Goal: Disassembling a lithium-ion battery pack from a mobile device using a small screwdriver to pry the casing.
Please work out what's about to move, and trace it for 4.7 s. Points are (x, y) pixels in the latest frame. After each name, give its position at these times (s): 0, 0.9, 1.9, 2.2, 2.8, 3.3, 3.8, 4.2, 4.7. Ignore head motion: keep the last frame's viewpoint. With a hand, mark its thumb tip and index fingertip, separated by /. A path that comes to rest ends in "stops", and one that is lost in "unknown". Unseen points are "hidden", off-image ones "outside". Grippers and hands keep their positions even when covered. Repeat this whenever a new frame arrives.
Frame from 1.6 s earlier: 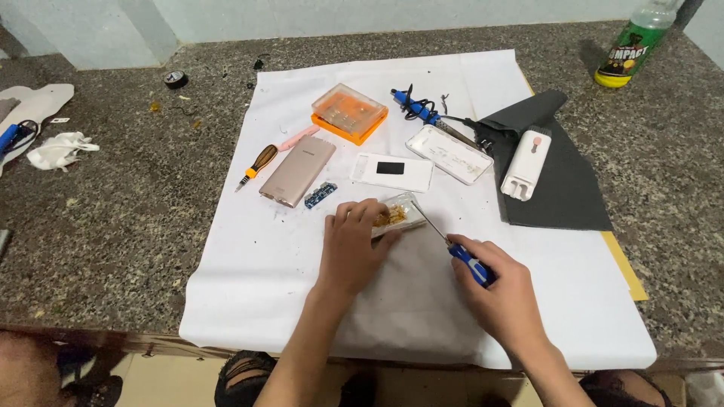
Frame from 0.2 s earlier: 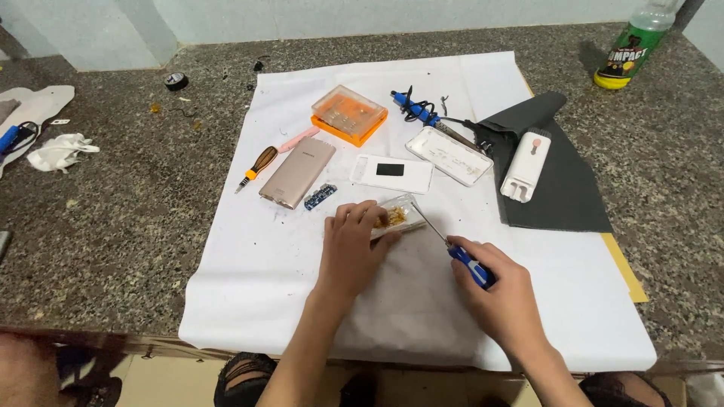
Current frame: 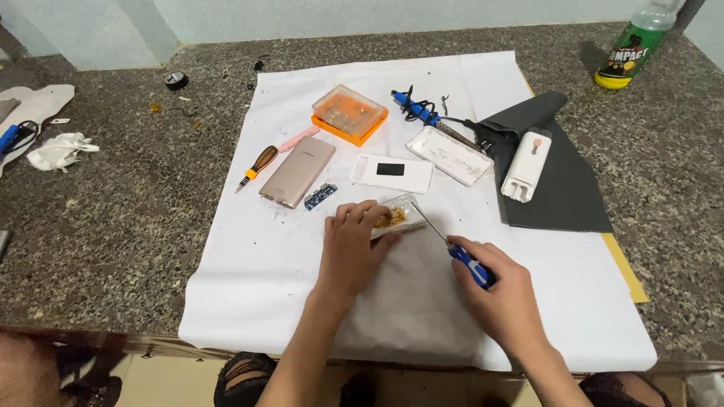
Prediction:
blue-handled screwdriver: (454, 246) (454, 248) (452, 249) (452, 248) (450, 249) (447, 252) (446, 253) (443, 255) (439, 257)
left hand: (396, 232)/(389, 215) (401, 230)/(365, 201) (398, 237)/(371, 207) (399, 238)/(369, 213) (398, 236)/(377, 215) (397, 236)/(376, 212) (395, 235)/(368, 206) (389, 228)/(373, 198) (387, 232)/(368, 198)
right hand: (458, 264)/(447, 243) (456, 263)/(447, 243) (457, 264)/(444, 245) (457, 265)/(444, 246) (456, 265)/(443, 247) (454, 269)/(441, 248) (453, 268)/(441, 249) (450, 272)/(439, 248) (448, 276)/(435, 251)

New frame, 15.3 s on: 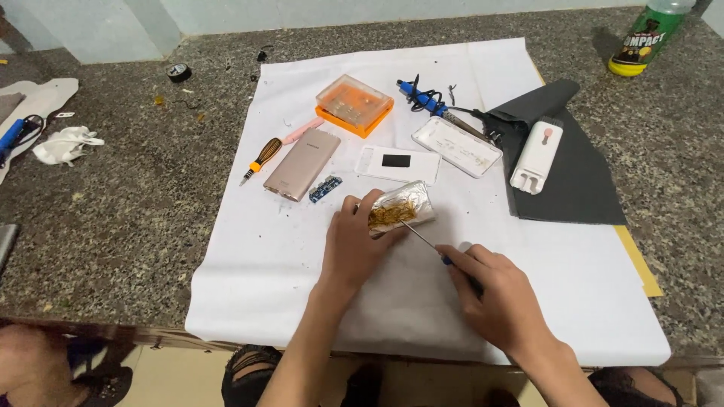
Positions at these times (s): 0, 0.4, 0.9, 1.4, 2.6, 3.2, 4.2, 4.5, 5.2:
blue-handled screwdriver: (443, 257) (441, 259) (440, 259) (440, 258) (437, 260) (443, 257) (439, 258) (439, 257) (456, 247)
left hand: (404, 229)/(380, 192) (404, 228)/(381, 193) (404, 229)/(381, 193) (404, 228)/(380, 194) (407, 229)/(381, 195) (408, 231)/(382, 194) (390, 220)/(390, 226) (389, 220)/(391, 226) (335, 194)/(359, 234)

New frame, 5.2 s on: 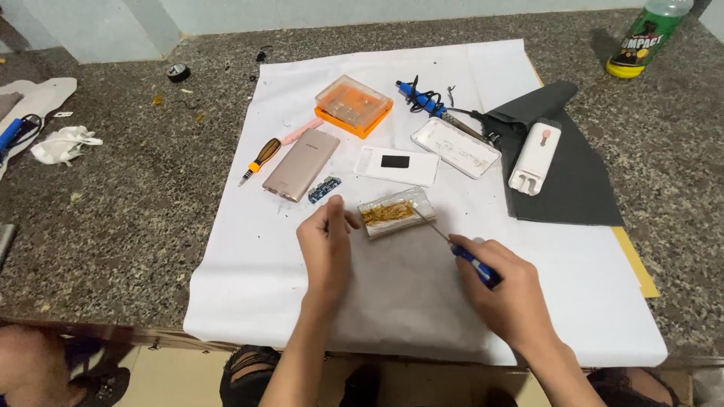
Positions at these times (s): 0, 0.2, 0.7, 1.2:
left hand: (336, 194)/(359, 233) (364, 209)/(362, 189) (400, 226)/(378, 190) (395, 225)/(380, 192)

